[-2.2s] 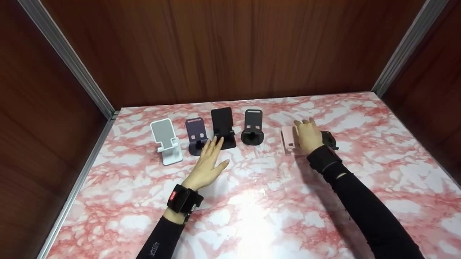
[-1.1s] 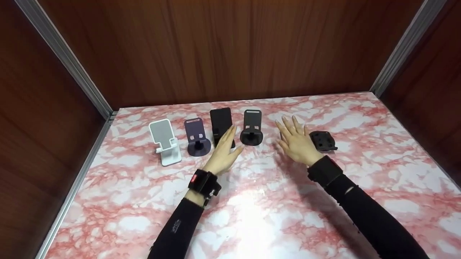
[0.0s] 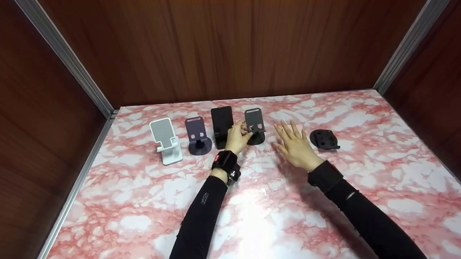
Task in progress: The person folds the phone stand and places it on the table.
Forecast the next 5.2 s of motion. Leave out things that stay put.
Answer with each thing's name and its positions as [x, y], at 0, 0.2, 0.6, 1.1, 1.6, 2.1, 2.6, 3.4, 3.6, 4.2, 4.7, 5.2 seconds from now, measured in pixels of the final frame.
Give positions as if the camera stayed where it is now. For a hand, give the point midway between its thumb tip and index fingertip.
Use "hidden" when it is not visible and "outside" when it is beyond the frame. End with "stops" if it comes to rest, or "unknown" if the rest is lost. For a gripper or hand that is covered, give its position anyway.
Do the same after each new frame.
dark gray round-base phone stand: [254, 127] [255, 127] [255, 129] [257, 126] [261, 127] [260, 132] [260, 135] [258, 139] [259, 140] [256, 140] [260, 138] [259, 138]
left hand: [252, 124] [254, 126] [253, 128] [253, 127] [257, 128] [255, 132] [255, 134] [252, 138] [252, 139] [249, 140] [254, 135] [253, 137]

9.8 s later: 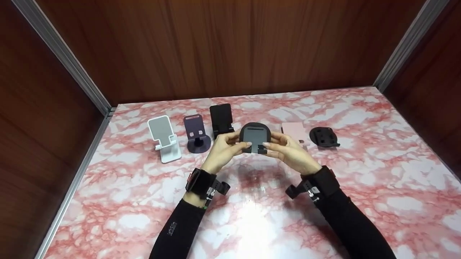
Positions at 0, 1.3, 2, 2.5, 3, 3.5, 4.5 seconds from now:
dark gray round-base phone stand: [255, 137] [255, 142] [256, 144] [255, 145] [256, 146] [255, 147] [269, 126]
left hand: [254, 136] [254, 143] [255, 145] [254, 146] [255, 152] [255, 149] [225, 137]
right hand: [266, 136] [266, 139] [265, 139] [263, 140] [262, 142] [262, 141] [276, 120]

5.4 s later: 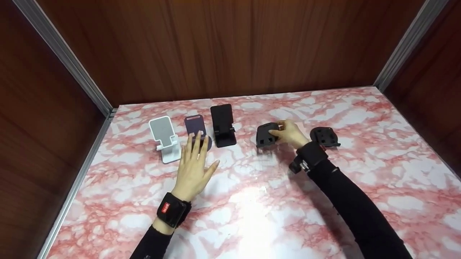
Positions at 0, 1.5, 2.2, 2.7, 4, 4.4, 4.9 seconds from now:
black rectangular phone stand: [223, 125] [223, 125] [223, 125] [223, 125] [230, 129] [235, 128] [247, 134]
left hand: [216, 146] [216, 148] [221, 139] [225, 121] [226, 122] [230, 118] [242, 122]
right hand: [275, 125] [269, 125] [272, 137] unknown

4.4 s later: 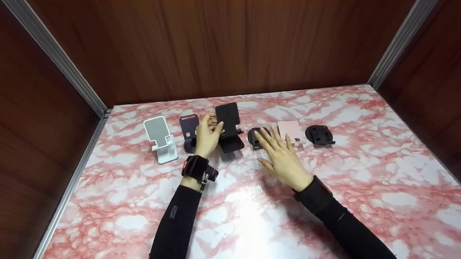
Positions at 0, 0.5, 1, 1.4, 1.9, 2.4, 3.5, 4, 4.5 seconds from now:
black rectangular phone stand: [230, 127] [242, 133] [248, 136] [248, 136] [249, 137] [251, 136] [252, 143] [250, 145] [248, 147]
left hand: [225, 118] [237, 121] [243, 125] [242, 126] [243, 127] [245, 124] [244, 129] [242, 134] [242, 137]

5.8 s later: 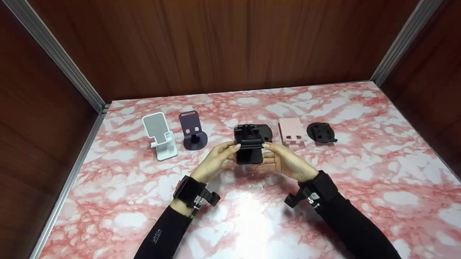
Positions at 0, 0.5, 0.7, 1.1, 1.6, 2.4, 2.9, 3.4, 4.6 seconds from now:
black rectangular phone stand: [249, 144] [247, 143] [248, 143] [247, 143] [247, 144] [246, 144] [246, 144] [245, 145] [239, 136]
left hand: [243, 142] [242, 143] [242, 144] [241, 145] [241, 146] [241, 148] [240, 149] [241, 150] [233, 141]

